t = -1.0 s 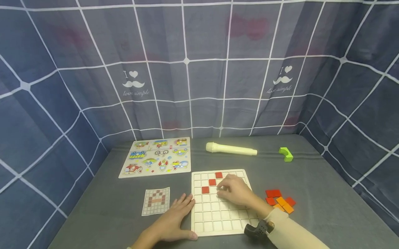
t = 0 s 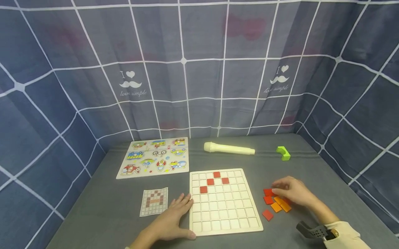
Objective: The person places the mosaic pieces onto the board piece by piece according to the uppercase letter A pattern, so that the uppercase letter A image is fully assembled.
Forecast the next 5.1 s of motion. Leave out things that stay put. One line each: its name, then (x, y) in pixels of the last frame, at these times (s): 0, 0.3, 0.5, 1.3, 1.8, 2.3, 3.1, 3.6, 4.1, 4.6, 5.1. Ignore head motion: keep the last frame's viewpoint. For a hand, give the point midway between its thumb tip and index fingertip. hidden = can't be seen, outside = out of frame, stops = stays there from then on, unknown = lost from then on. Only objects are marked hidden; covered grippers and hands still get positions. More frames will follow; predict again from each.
red square mosaic tile: (269, 200) (269, 200) (267, 198) (273, 178) (274, 178) (264, 177) (209, 196) (205, 196) stops
right hand: (272, 191) (267, 194) (266, 192) (274, 181) (276, 182) (265, 181) (209, 200) (206, 200) stops

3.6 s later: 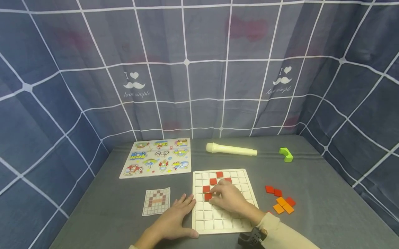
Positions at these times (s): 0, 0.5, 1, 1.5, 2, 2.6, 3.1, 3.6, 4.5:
right hand: (209, 200) (207, 199) (207, 198) (207, 199) (207, 199) (213, 195) (259, 181) (274, 193) (269, 192)

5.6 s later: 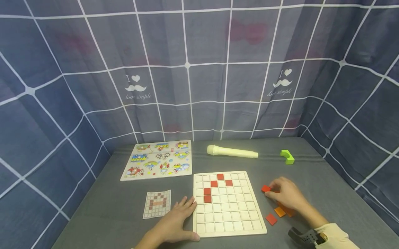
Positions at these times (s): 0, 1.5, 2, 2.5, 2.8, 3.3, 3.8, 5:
red square mosaic tile: (266, 189) (255, 188) (245, 189) (232, 192) (221, 197) (210, 206) stops
right hand: (268, 194) (256, 192) (246, 193) (232, 197) (221, 202) (211, 211) stops

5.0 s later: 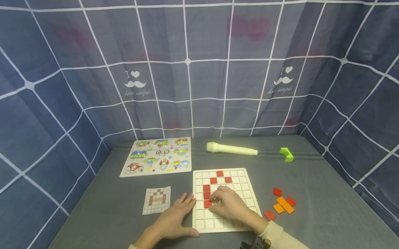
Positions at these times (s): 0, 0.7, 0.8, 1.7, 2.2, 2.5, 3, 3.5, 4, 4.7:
red square mosaic tile: (277, 192) (277, 192) (277, 192) (277, 193) (277, 193) (277, 188) (277, 188) (265, 183) (241, 184) (238, 186)
right hand: (208, 207) (208, 208) (208, 208) (258, 184) (276, 190) (275, 192) (277, 193) (264, 186) (241, 188) (238, 189)

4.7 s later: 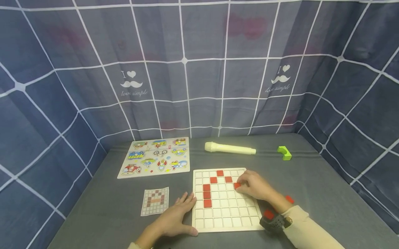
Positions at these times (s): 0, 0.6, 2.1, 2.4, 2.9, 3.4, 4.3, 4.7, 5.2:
red square mosaic tile: (289, 199) (289, 199) (289, 199) (289, 199) (289, 199) (289, 200) (281, 191) (268, 189) (253, 190)
right hand: (236, 189) (237, 189) (237, 188) (244, 185) (286, 190) (292, 201) (283, 195) (270, 194) (254, 194)

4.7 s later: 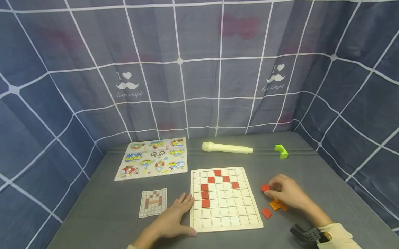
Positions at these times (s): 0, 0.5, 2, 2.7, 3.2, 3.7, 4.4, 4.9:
red square mosaic tile: (265, 187) (251, 189) (237, 193) stops
right hand: (268, 192) (252, 193) (238, 196) (239, 195) (239, 195) (240, 194) (275, 191) (270, 208)

